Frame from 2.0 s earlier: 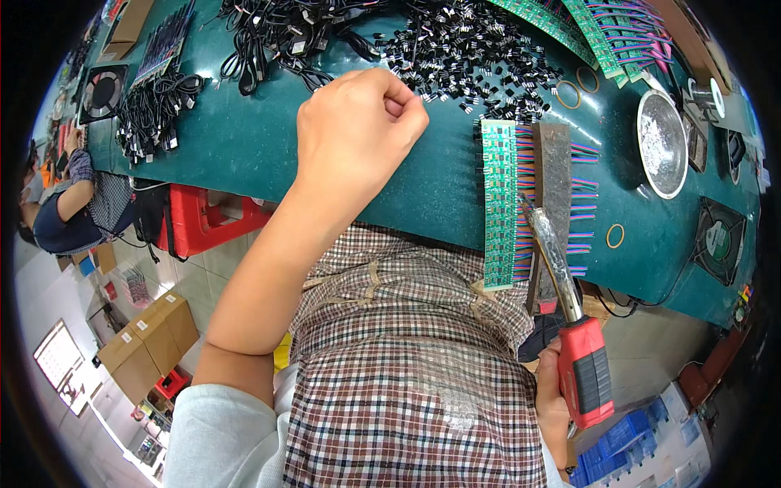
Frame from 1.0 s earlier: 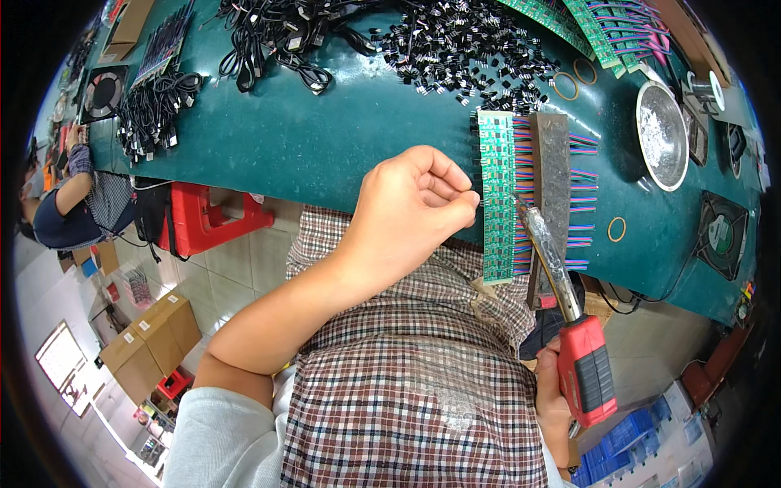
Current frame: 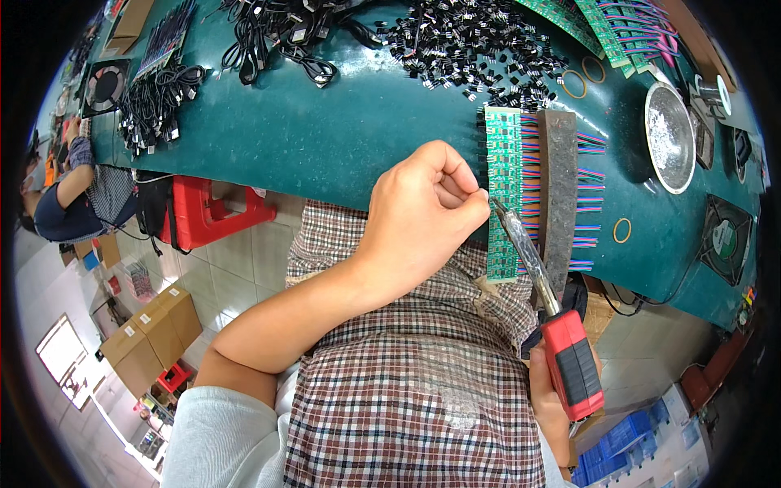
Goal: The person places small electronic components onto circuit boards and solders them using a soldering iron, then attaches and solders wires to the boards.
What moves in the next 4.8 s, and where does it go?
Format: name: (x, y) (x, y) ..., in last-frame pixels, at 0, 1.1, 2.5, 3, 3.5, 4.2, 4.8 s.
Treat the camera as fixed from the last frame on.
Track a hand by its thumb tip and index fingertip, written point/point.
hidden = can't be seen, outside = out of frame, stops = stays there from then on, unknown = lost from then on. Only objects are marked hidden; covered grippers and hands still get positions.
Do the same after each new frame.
red soldering iron: (561, 325) (561, 324) (717, 282) (704, 285) (633, 336) (565, 329) (559, 328)
left hand: (479, 195)/(463, 188) (479, 194)/(465, 188) (431, 93)/(417, 87) (436, 139)/(434, 132) (466, 215)/(467, 207) (479, 210)/(465, 192) (481, 209)/(466, 193)
right hand: (534, 349)/(547, 341) (538, 346)/(548, 341) (682, 296)/(689, 285) (664, 301)/(677, 289) (591, 355)/(606, 342) (525, 355)/(541, 345) (531, 350)/(544, 342)

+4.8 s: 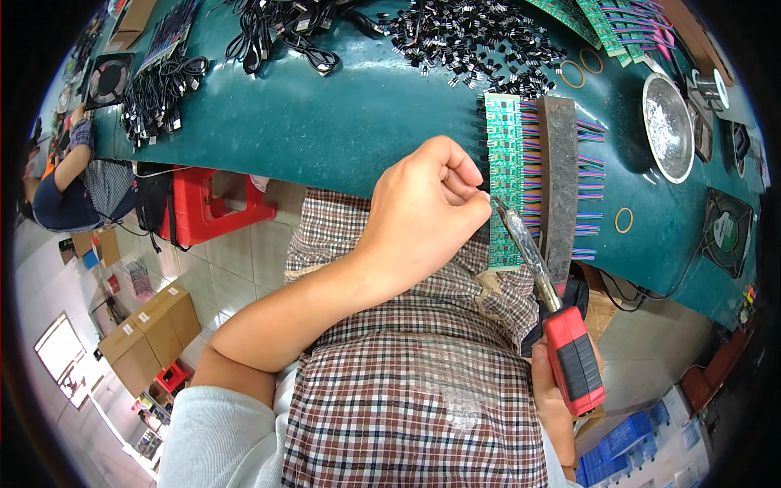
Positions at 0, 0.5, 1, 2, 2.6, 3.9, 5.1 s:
red soldering iron: (563, 321) (561, 324) (563, 323) (573, 330) (577, 330) (564, 331) (560, 333)

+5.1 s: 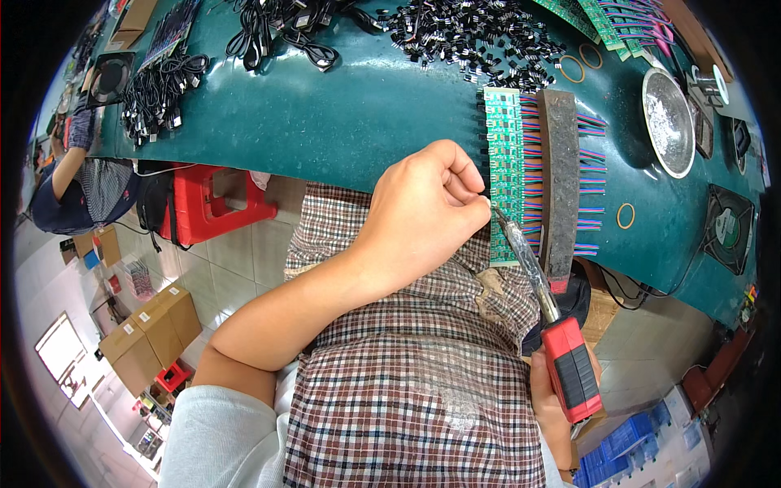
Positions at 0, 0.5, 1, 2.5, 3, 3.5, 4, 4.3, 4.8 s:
red soldering iron: (561, 331) (563, 332) (576, 330) (591, 333) (580, 339) (571, 341) (566, 339) (562, 334) (558, 335)
left hand: (480, 201)/(467, 189) (479, 200)/(467, 190) (480, 200)/(468, 190) (433, 134)/(429, 129) (473, 217)/(473, 208) (480, 214)/(470, 202) (480, 215)/(467, 199) stops
right hand: (537, 352)/(549, 346) (536, 351)/(551, 343) (536, 351)/(549, 348) (542, 357)/(556, 347) (532, 365)/(548, 357) (525, 365)/(542, 358) (527, 362)/(541, 354) (527, 356)/(541, 349) (530, 355)/(545, 348)

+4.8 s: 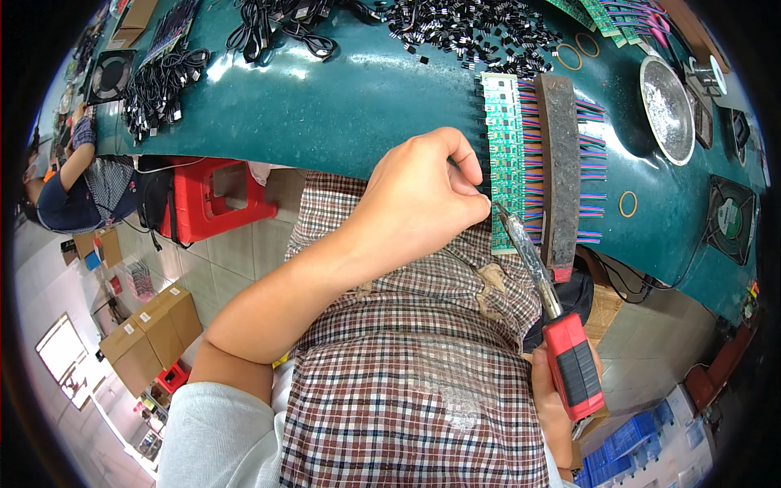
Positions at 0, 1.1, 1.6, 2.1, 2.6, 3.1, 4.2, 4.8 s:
red soldering iron: (563, 327) (561, 329) (563, 331) (578, 327) (725, 289) (685, 298) (572, 330) (566, 329)
right hand: (534, 349)/(549, 341) (536, 347)/(551, 341) (538, 345)/(553, 340) (539, 343)/(556, 339) (683, 276)/(691, 264) (638, 305)/(648, 291) (542, 338)/(554, 336) (541, 337)/(555, 328)

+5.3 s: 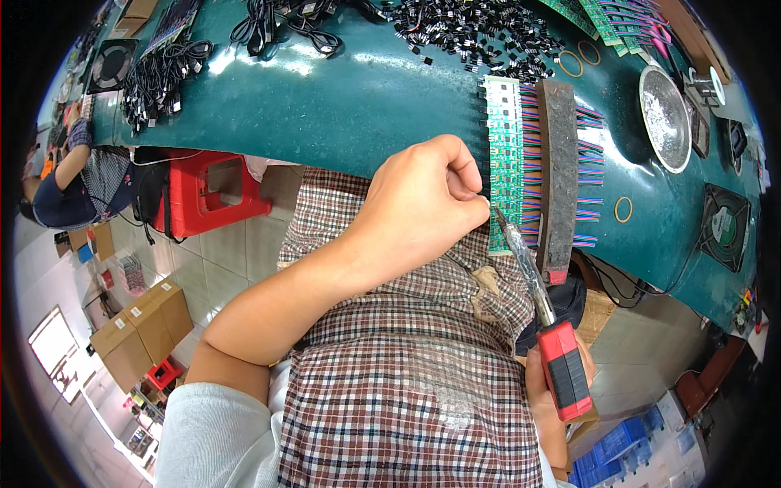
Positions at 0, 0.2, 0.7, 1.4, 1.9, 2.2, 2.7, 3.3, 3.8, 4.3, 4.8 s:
red soldering iron: (555, 334) (556, 333) (566, 339) (569, 336) (574, 339) (572, 339) (575, 340) (568, 344) (555, 334) stops
small black pin connector: (428, 60) (428, 60) (428, 60) (428, 60) (428, 60) (432, 59) (458, 125) (484, 212) hidden hidden hidden
left hand: (479, 200)/(465, 189) (480, 201)/(465, 190) (479, 200)/(465, 189) (478, 200)/(464, 189) (452, 149)/(446, 139) (429, 61)/(419, 55) (432, 111)/(435, 102) (476, 215)/(472, 203) (476, 211)/(464, 185) stops

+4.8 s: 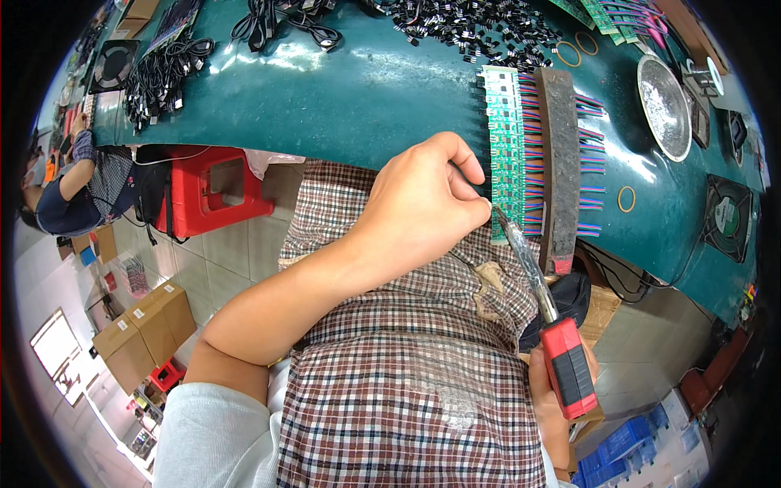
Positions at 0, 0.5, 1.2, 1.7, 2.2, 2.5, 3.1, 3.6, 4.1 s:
red soldering iron: (559, 332) (558, 331) (571, 338) (572, 339) (574, 343) (564, 347) stops
left hand: (480, 204)/(467, 181) (479, 203)/(466, 180) (449, 127)/(443, 123) (406, 53)/(401, 51) (475, 210)/(477, 204) (482, 217)/(470, 201) (482, 216)/(468, 200) unknown

